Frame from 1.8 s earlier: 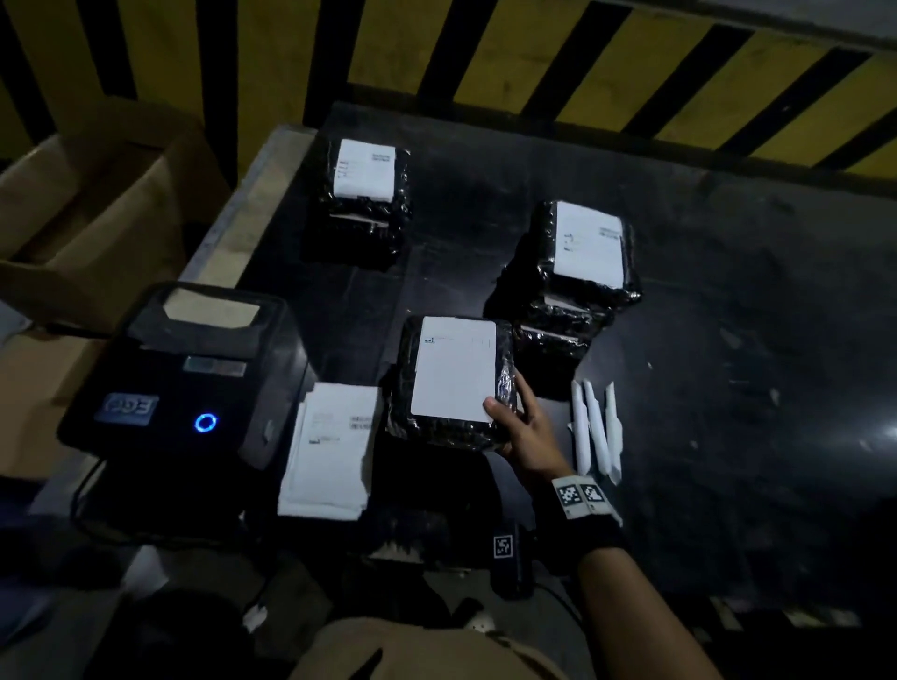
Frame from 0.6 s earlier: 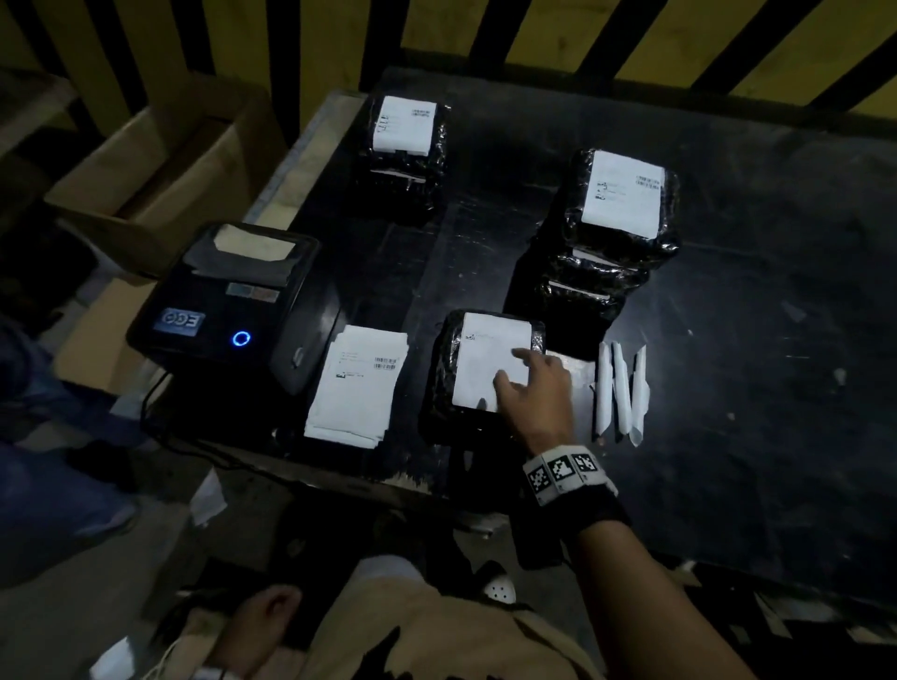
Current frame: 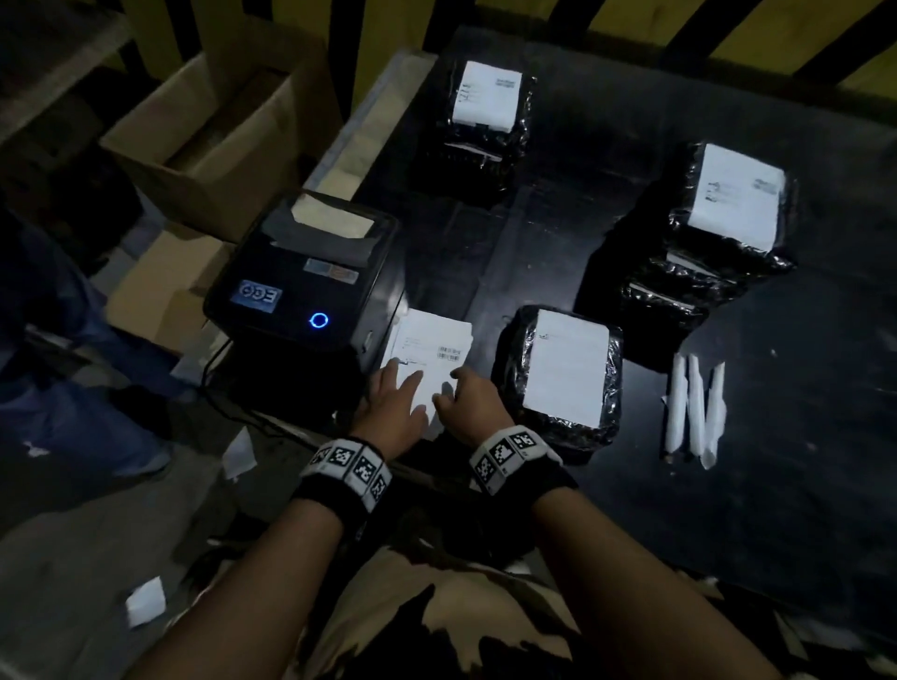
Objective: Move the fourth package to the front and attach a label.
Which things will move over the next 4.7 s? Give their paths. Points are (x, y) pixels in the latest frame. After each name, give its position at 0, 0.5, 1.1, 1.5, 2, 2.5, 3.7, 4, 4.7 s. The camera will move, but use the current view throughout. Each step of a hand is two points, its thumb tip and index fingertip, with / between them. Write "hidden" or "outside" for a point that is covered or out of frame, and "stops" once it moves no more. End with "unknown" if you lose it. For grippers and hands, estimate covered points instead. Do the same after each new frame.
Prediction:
white shipping label: (428, 362) (428, 362) (437, 359) (470, 331) (557, 321) (621, 311) (640, 315) stops
left hand: (422, 406)/(418, 370) (420, 402)/(418, 367) (424, 405)/(407, 351) (429, 400)/(418, 352) (565, 358)/(564, 307) (638, 338)/(636, 293) (641, 318)/(656, 305) (645, 318)/(657, 307) (643, 325)/(664, 316)
right hand: (435, 396)/(448, 380) (445, 386)/(461, 377) (454, 370)/(457, 380) (498, 332)/(495, 336) (582, 303)/(567, 319) (641, 292)/(629, 301) (651, 317)/(647, 316) (650, 318)/(639, 317) (652, 326)/(635, 326)

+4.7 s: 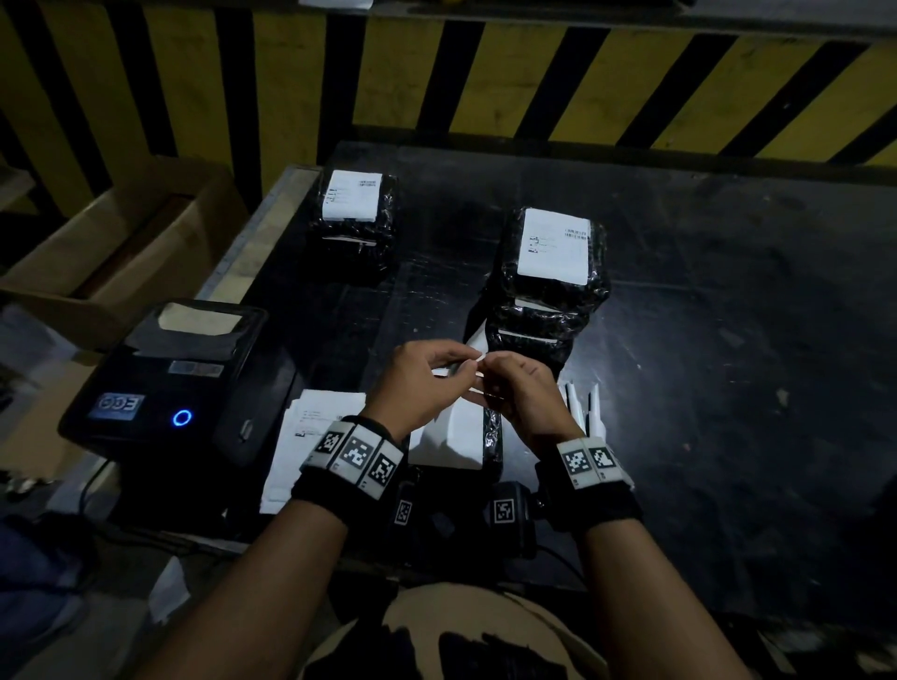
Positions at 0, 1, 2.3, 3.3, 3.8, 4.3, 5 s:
white shipping label: (471, 362) (470, 351) (466, 358) (466, 356) (488, 324) (473, 344) (420, 340)
white label backing sheet: hidden hidden hidden (487, 326) (528, 308) (566, 363) (586, 416)
left hand: (471, 365)/(483, 354) (469, 349)/(474, 345) (468, 357)/(473, 345) (446, 337)/(455, 343) (432, 319)/(436, 331) (412, 315)/(419, 327) (407, 315)/(415, 325)
right hand: (485, 364)/(471, 367) (481, 354)/(475, 359) (482, 355)/(471, 359) (483, 344)/(463, 346) (512, 345)/(505, 351) (608, 363)/(602, 369) (599, 394)/(600, 396)

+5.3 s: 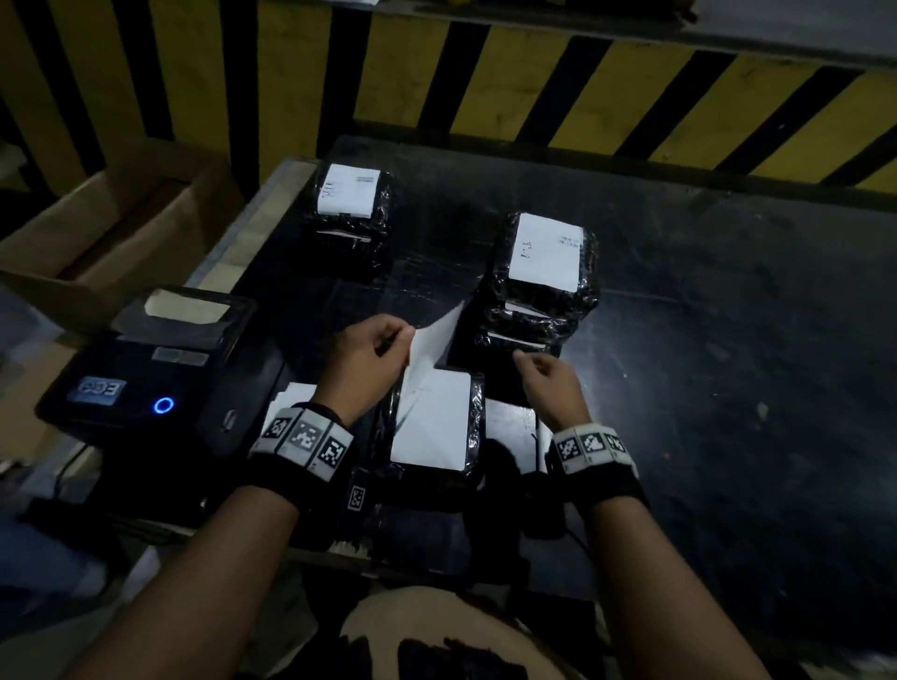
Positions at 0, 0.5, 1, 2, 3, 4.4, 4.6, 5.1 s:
white shipping label: (426, 353) (440, 345) (431, 328) (432, 387) (435, 405) (428, 412) stops
left hand: (409, 329)/(413, 341) (428, 362)/(430, 364) (426, 399)/(404, 339) (396, 421)/(394, 399) (404, 438)/(403, 412) (398, 440)/(396, 414) stops
right hand: (516, 351)/(510, 363) (474, 312)/(469, 316) (476, 298)/(482, 292) (464, 331)/(469, 338) (467, 369)/(464, 365) (458, 387)/(456, 393) (454, 389)/(455, 390) (463, 383)/(478, 366)

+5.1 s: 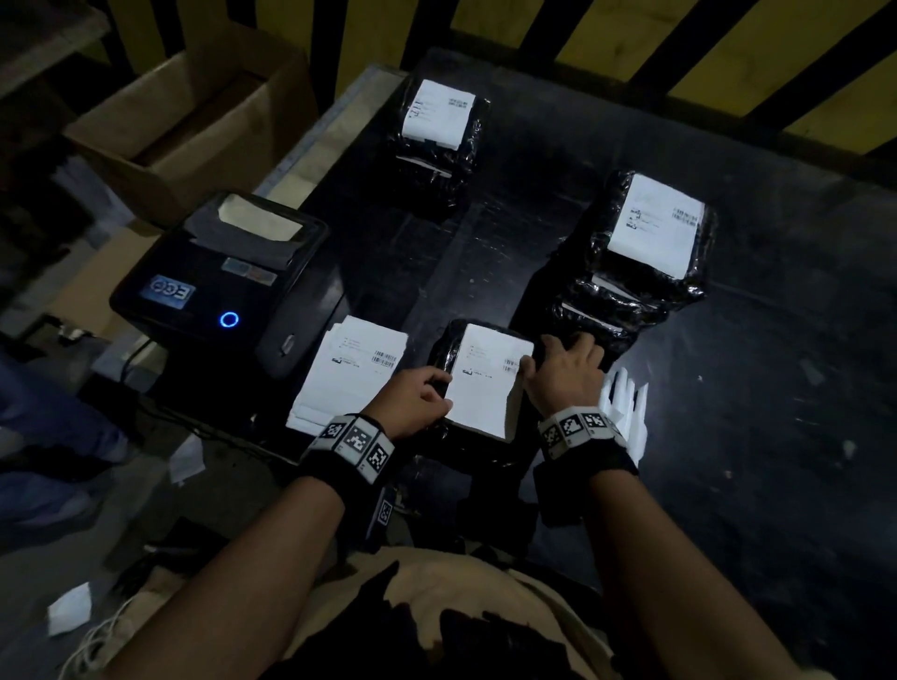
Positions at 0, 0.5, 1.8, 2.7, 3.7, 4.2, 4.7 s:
left hand: (451, 402)/(451, 376) (452, 400)/(452, 375) (473, 361)/(484, 334) (473, 361)/(485, 335) (481, 421)/(472, 374) (463, 420)/(467, 376) (442, 409)/(453, 381)
right hand: (527, 354)/(545, 338) (502, 367)/(510, 342) (518, 367)/(533, 340) (526, 387)/(538, 364) (493, 415)/(516, 380) (499, 434)/(515, 398) (516, 436)/(529, 403)

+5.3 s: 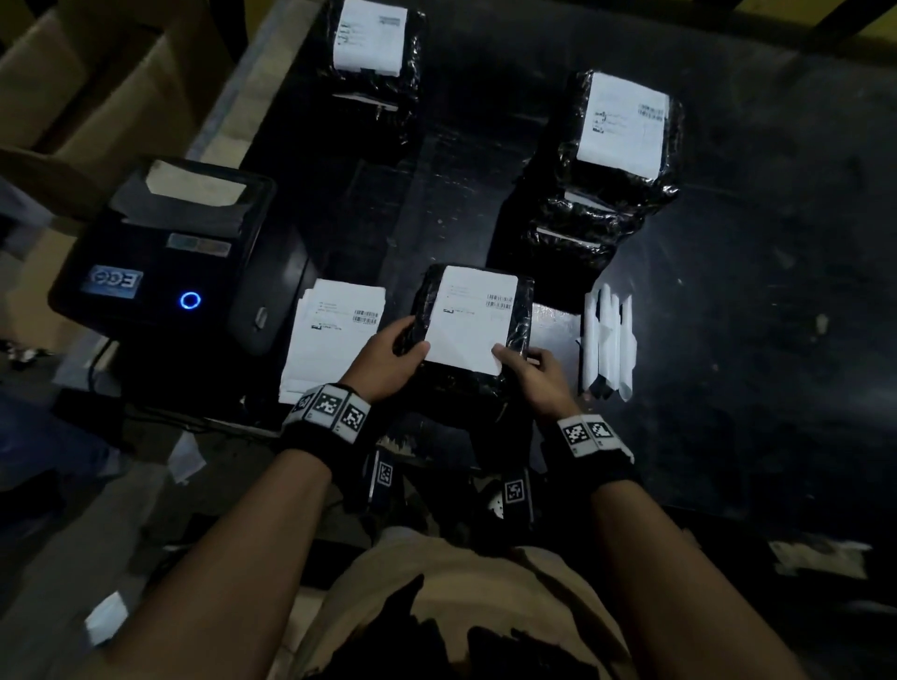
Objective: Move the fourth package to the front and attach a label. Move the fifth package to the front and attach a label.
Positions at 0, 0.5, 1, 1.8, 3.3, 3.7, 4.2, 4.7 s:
black plastic-wrapped package: (471, 331) (453, 337) hidden hidden (464, 183) stops
white shipping label: (471, 320) (451, 328) hidden hidden (464, 172) stops
left hand: (426, 340)/(415, 312) (392, 370)/(390, 342) unknown
right hand: (493, 347)/(509, 352) (484, 362)/(508, 333) unknown

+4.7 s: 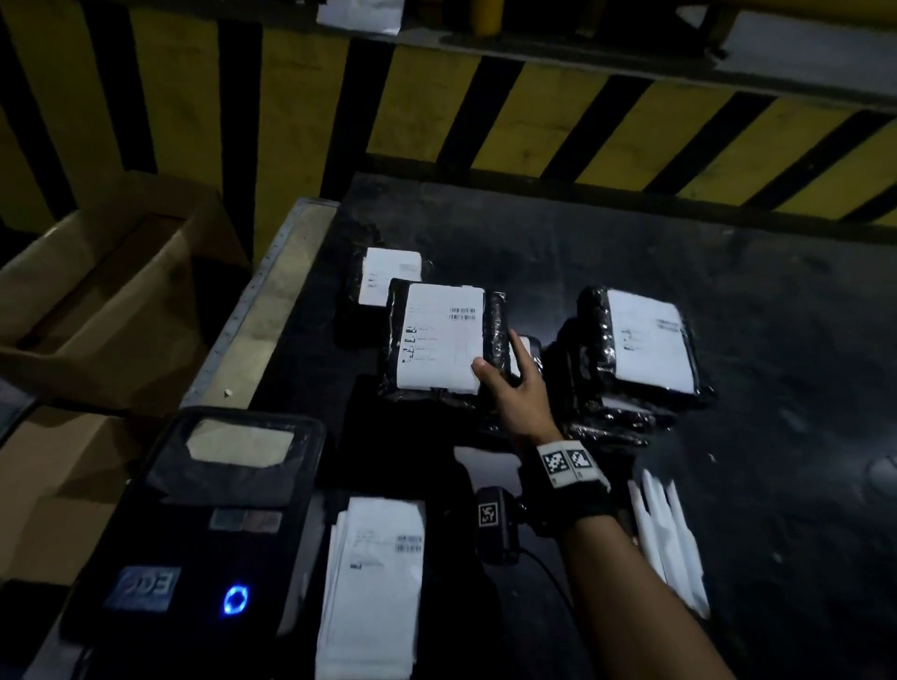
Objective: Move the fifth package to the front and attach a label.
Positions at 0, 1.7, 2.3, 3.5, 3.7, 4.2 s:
white shipping label: (376, 582) (376, 582) (376, 582) (396, 535) (428, 526) (540, 510)

